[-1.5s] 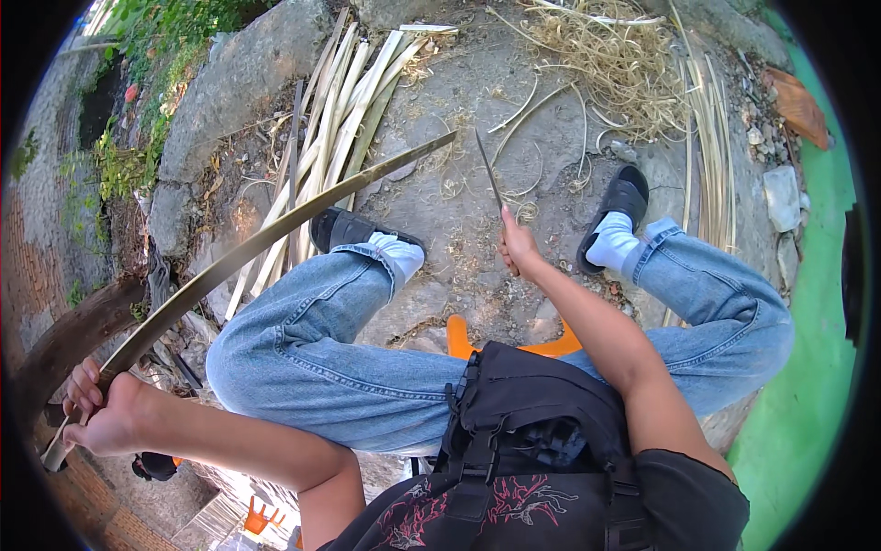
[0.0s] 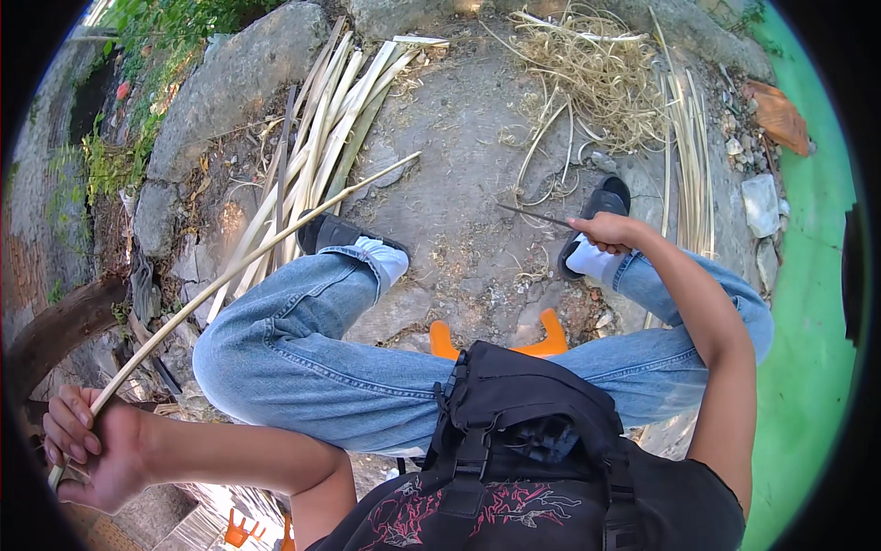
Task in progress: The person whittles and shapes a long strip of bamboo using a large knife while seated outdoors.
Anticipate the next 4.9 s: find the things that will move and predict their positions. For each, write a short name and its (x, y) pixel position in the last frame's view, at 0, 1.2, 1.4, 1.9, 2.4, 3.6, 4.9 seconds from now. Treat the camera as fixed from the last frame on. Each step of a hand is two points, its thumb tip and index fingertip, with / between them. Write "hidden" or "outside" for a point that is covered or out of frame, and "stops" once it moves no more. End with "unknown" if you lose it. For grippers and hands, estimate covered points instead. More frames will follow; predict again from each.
long bamboo strip: (227, 275) (250, 265) (254, 263) (257, 259) (269, 259) (291, 285) (291, 266)
large knife: (548, 219) (392, 202) (437, 191) (404, 199) (330, 210) (302, 222) (432, 176)
right hand: (569, 217)/(599, 239) (435, 221)/(453, 262) (457, 217)/(469, 253) (433, 230)/(448, 262) (398, 236)/(431, 272) (393, 250)/(439, 291) (449, 201)/(471, 242)

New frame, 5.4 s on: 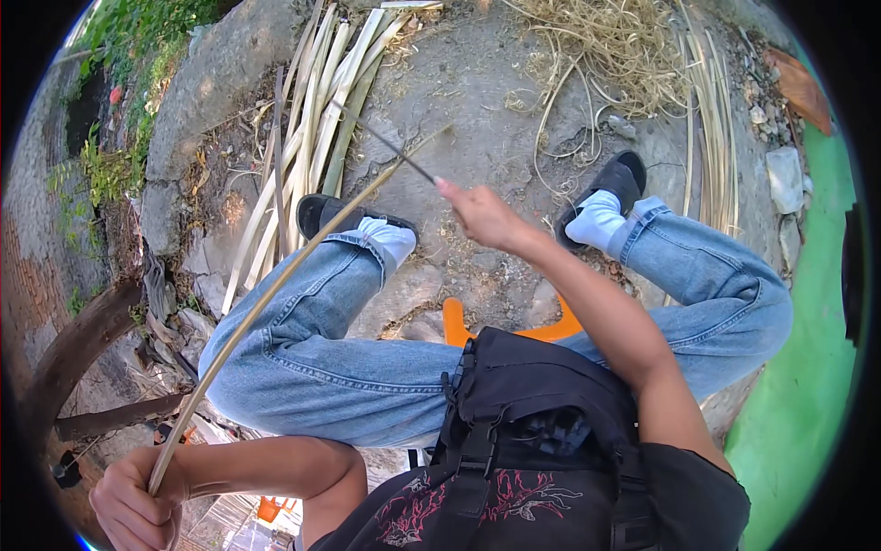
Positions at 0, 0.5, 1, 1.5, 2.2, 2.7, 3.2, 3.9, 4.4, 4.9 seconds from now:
long bamboo strip: (275, 287) (252, 269) stops
large knife: (402, 156) (372, 165) (320, 199) (413, 162) (352, 169) (359, 161) (453, 144) (457, 145) (408, 146) (431, 142)
left hand: outside/(152, 531) (76, 487)/(110, 491) (74, 471)/(111, 487) (71, 467)/(107, 486) (67, 465)/(105, 486) (73, 479)/(109, 488) (82, 499)/(114, 495) (70, 459)/(103, 474) (69, 467)/(106, 483) (71, 467)/(109, 486)
right hand: (450, 181)/(480, 222) (417, 196)/(450, 235) (397, 219)/(436, 252) (435, 192)/(461, 229) (416, 192)/(448, 226) (421, 186)/(451, 220) (456, 164)/(478, 202) (461, 168)/(482, 203) (460, 160)/(488, 192) (475, 166)/(498, 197)

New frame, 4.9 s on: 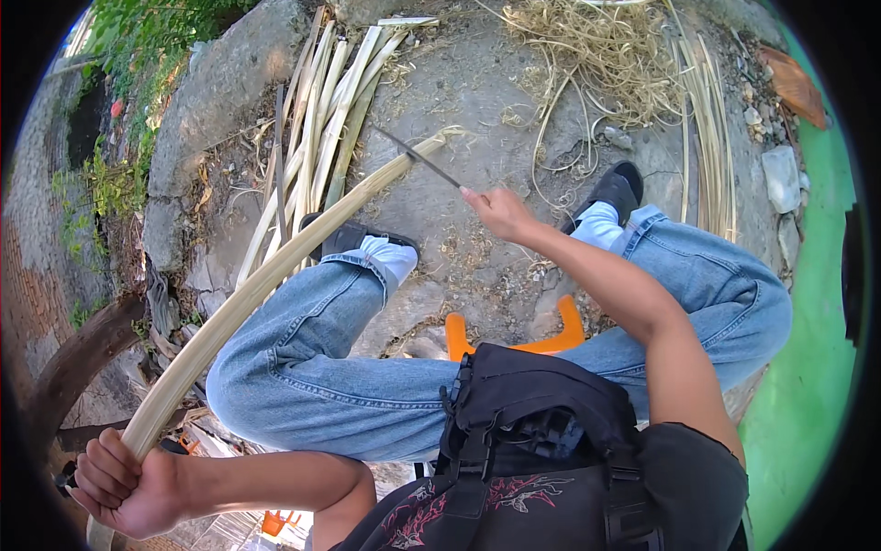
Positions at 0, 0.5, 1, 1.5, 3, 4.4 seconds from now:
long bamboo strip: (253, 287) (253, 292) (258, 288) (253, 287) (246, 283) (159, 514)
large knife: (429, 164) (392, 190) (460, 173) (393, 199) (467, 166) (511, 217)
left hand: (77, 479)/(114, 499) (74, 463)/(112, 490) (75, 453)/(109, 480) (69, 447)/(106, 478) (94, 501)/(93, 444) unknown
right hand: (473, 187)/(496, 216) (449, 215)/(475, 243) (474, 196)/(496, 229) (450, 222)/(475, 249) (485, 184)/(503, 210) (509, 261)/(534, 282)

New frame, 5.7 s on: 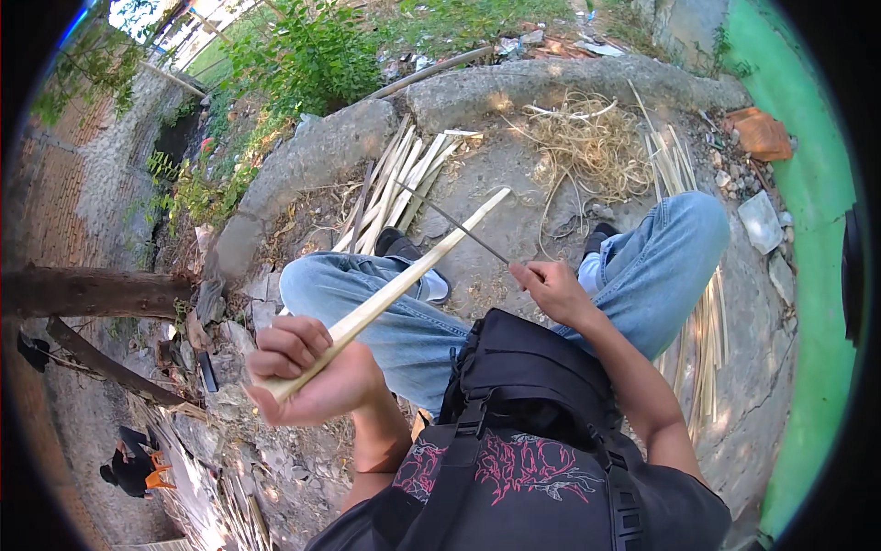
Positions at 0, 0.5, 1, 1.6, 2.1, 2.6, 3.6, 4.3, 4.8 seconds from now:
long bamboo strip: (392, 291) (429, 298) (433, 280) (428, 272) (425, 252) (415, 257) (309, 186) outside (594, 72)
large knife: (468, 234) (477, 262) (505, 231) (460, 242) (481, 215) (475, 223) (464, 161) (520, 142) (577, 121)
left hand: (238, 381)/(288, 366) (298, 463)/(350, 429) (307, 451)/(344, 429) (292, 451)/(334, 408) (283, 398)/(306, 395) (266, 388)/(302, 384) (154, 256)/(210, 141) outside (443, 116)/(444, 123)
right hand: (515, 264)/(535, 286) (505, 281)/(523, 301) (529, 249)/(553, 278) (510, 263)/(525, 284) (507, 243)/(527, 274) (508, 244)/(527, 270) (471, 231)/(481, 211) (493, 188)/(505, 186) (530, 162)/(546, 170)

